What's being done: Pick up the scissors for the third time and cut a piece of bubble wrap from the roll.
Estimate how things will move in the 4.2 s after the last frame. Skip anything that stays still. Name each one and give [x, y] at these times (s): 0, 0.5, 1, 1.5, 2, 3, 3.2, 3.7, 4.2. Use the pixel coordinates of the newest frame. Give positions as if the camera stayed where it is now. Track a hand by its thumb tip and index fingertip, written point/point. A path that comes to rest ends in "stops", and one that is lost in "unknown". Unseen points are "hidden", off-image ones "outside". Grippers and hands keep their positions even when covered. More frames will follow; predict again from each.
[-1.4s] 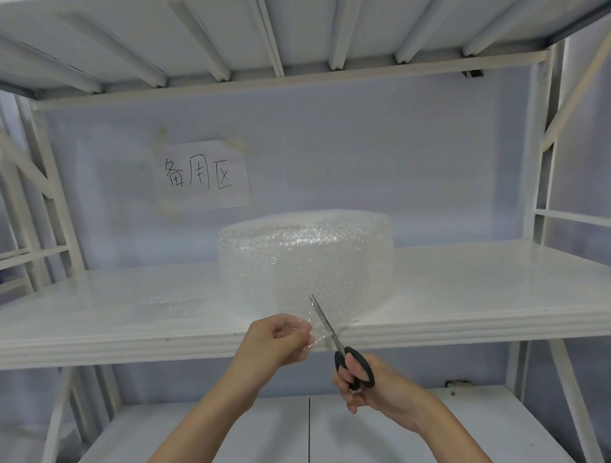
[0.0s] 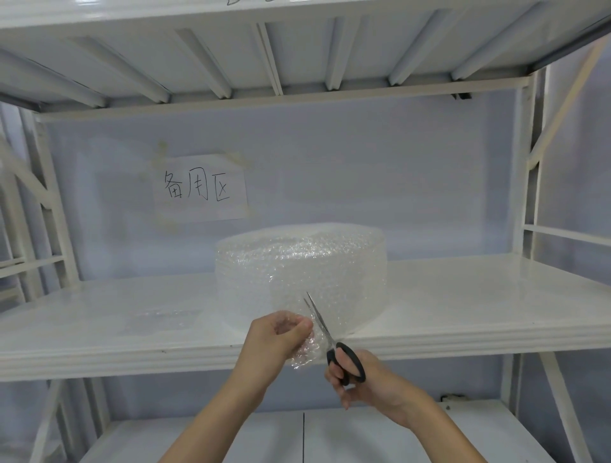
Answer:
black-handled scissors: [334, 345] [327, 335] [324, 322] [321, 314] [316, 306] [318, 305] [324, 311] [317, 289] [409, 293]
small piece of bubble wrap: [304, 342] [306, 345] [304, 345] [301, 338] [300, 338] [295, 350] [290, 349] [297, 361] [274, 346]
left hand: [311, 322]/[311, 326] [311, 326]/[312, 329] [316, 331]/[315, 336] [299, 302]/[303, 305] [298, 306]/[302, 310] [297, 318]/[299, 323] [288, 314]/[292, 318] [295, 330]/[298, 335] [265, 318]/[270, 322]
right hand: [329, 350]/[342, 375] [321, 339]/[332, 369] [314, 332]/[316, 352] [314, 322]/[315, 347] [306, 308]/[315, 340] [315, 310]/[320, 344] [326, 317]/[321, 350] [315, 299]/[321, 325] [403, 304]/[405, 313]

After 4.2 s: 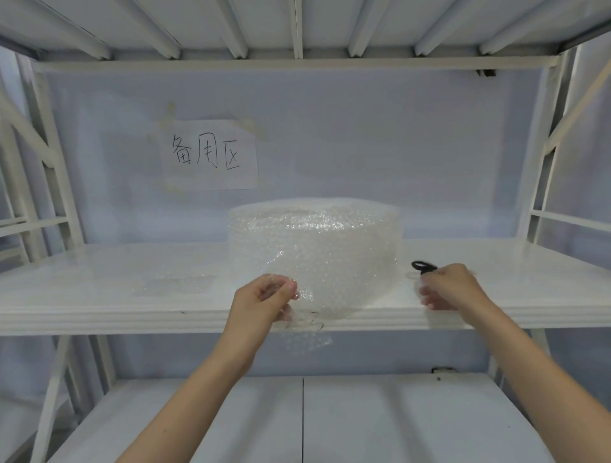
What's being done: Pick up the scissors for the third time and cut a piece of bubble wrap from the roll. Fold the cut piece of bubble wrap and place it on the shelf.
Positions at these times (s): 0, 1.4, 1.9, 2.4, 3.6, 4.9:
small piece of bubble wrap: [300, 310] [169, 282] [178, 286] [179, 276] [131, 287] [174, 288]
left hand: [291, 284]/[296, 288] [166, 273]/[172, 261] [170, 278]/[180, 266] [175, 273]/[174, 271] [114, 277]/[114, 278] [156, 287]/[170, 283]
right hand: [420, 278]/[420, 287] [179, 266]/[182, 261] [184, 266]/[184, 265] [189, 261]/[186, 254] [147, 271]/[153, 272] [183, 291]/[194, 288]

